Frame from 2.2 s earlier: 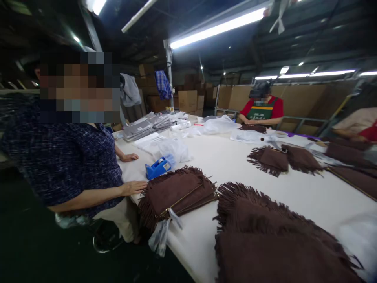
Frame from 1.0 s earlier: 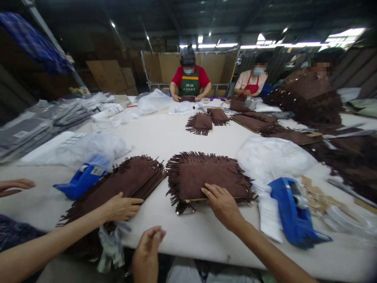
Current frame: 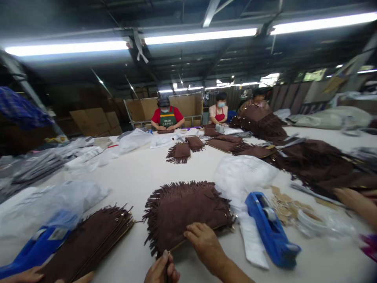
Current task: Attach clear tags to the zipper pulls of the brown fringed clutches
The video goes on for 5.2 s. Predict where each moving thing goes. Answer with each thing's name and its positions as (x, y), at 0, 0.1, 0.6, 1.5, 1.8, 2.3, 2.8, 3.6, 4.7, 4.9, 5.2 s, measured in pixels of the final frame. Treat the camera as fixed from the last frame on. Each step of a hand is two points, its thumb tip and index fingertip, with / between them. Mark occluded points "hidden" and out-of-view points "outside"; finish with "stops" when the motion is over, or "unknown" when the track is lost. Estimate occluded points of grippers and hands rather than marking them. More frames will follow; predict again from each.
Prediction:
small clear plastic sleeve: hidden hidden hidden hidden (234, 255) (249, 230) (256, 238) (263, 252) outside outside outside
right hand: (187, 237)/(182, 233) (189, 244)/(183, 236) (276, 259)/(280, 271) (262, 253)/(260, 252) (251, 278)/(245, 273) (259, 250)/(258, 254) (260, 251)/(261, 258) (277, 255)/(277, 265) (169, 259)/(171, 256) (160, 258)/(164, 265) (157, 257)/(164, 268)

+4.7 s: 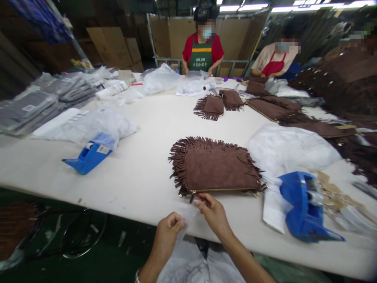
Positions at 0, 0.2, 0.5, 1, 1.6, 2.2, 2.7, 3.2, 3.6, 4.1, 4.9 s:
small clear plastic sleeve: (186, 221) (182, 223) (175, 223) (178, 228) (184, 218) (192, 207) (194, 204) (197, 203) (197, 204) (198, 203) (193, 198)
left hand: (185, 221)/(182, 228) (179, 221)/(177, 227) (171, 222)/(171, 229) (176, 224)/(172, 231) (184, 216)/(185, 218) (189, 204)/(194, 212) (191, 200)/(193, 194) (194, 195)/(197, 194) (194, 192)/(197, 193) (193, 192)/(197, 195) (193, 192)/(192, 197)
right hand: (197, 200)/(197, 197) (189, 197)/(191, 202) (189, 196)/(193, 205) (190, 197)/(195, 205) (190, 199)/(196, 207) (197, 205)/(196, 206) (201, 199)/(199, 205) (201, 196)/(200, 196) (202, 194)/(200, 197) (202, 193)/(201, 198) (198, 201)/(194, 197)

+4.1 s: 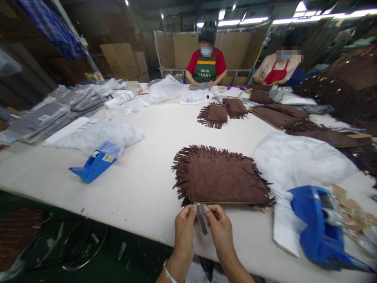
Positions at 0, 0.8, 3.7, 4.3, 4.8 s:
small clear plastic sleeve: (202, 219) (197, 212) (197, 224) stops
right hand: (206, 208)/(205, 213) (201, 217)/(197, 212) unknown

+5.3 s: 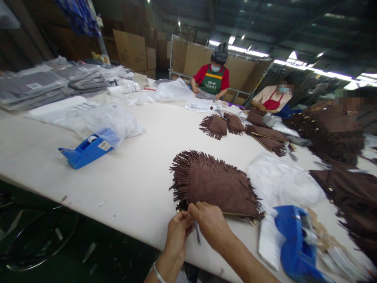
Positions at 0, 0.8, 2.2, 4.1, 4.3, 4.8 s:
brown fringed clutch: (218, 186) (218, 185) (221, 188) (285, 192) (272, 192) (245, 193)
small clear plastic sleeve: (197, 231) (198, 228) (200, 218) hidden hidden hidden
right hand: (197, 215)/(194, 214) (202, 213)/(199, 209) (203, 222)/(198, 217) (321, 253)/(318, 212) unknown

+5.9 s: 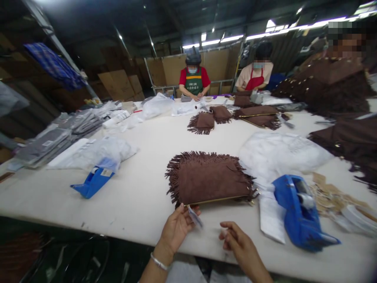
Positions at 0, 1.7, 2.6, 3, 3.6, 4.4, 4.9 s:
brown fringed clutch: (212, 180) (126, 195) (163, 194) stops
brown fringed clutch: hidden (214, 179) (201, 183) (201, 181) (206, 178) stops
small clear plastic sleeve: (195, 217) hidden hidden hidden hidden hidden (131, 248)
small clear plastic sleeve: hidden hidden hidden hidden (276, 221) (294, 240) (273, 253)
left hand: (184, 205)/(190, 208) (142, 215)/(143, 212) (192, 205)/(190, 210) (190, 210)/(188, 209) (239, 237)/(239, 227) (274, 236)/(282, 225) (277, 257)/(278, 246)
right hand: (224, 231)/(221, 227) (208, 196)/(201, 187) (259, 217)/(256, 215) (310, 245)/(305, 237) (285, 241)/(282, 242) (324, 264)/(318, 268) (294, 258)/(292, 265)

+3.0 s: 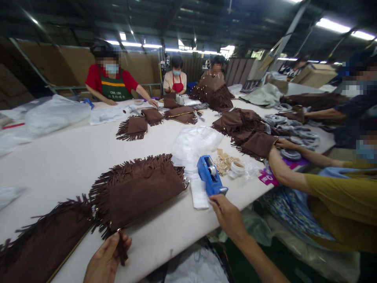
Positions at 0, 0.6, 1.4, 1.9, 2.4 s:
brown fringed clutch: (141, 191) (146, 185) stops
small clear plastic sleeve: hidden (200, 195) (210, 203) (193, 225) (159, 247)
left hand: (120, 236)/(121, 234) (170, 230)/(171, 219) (200, 207)/(204, 196) (195, 227)/(196, 217) (155, 244)/(154, 256)
right hand: (215, 201)/(212, 197) (206, 206)/(205, 209) (223, 208)/(222, 213) (204, 219)/(205, 225) (164, 233)/(168, 239)

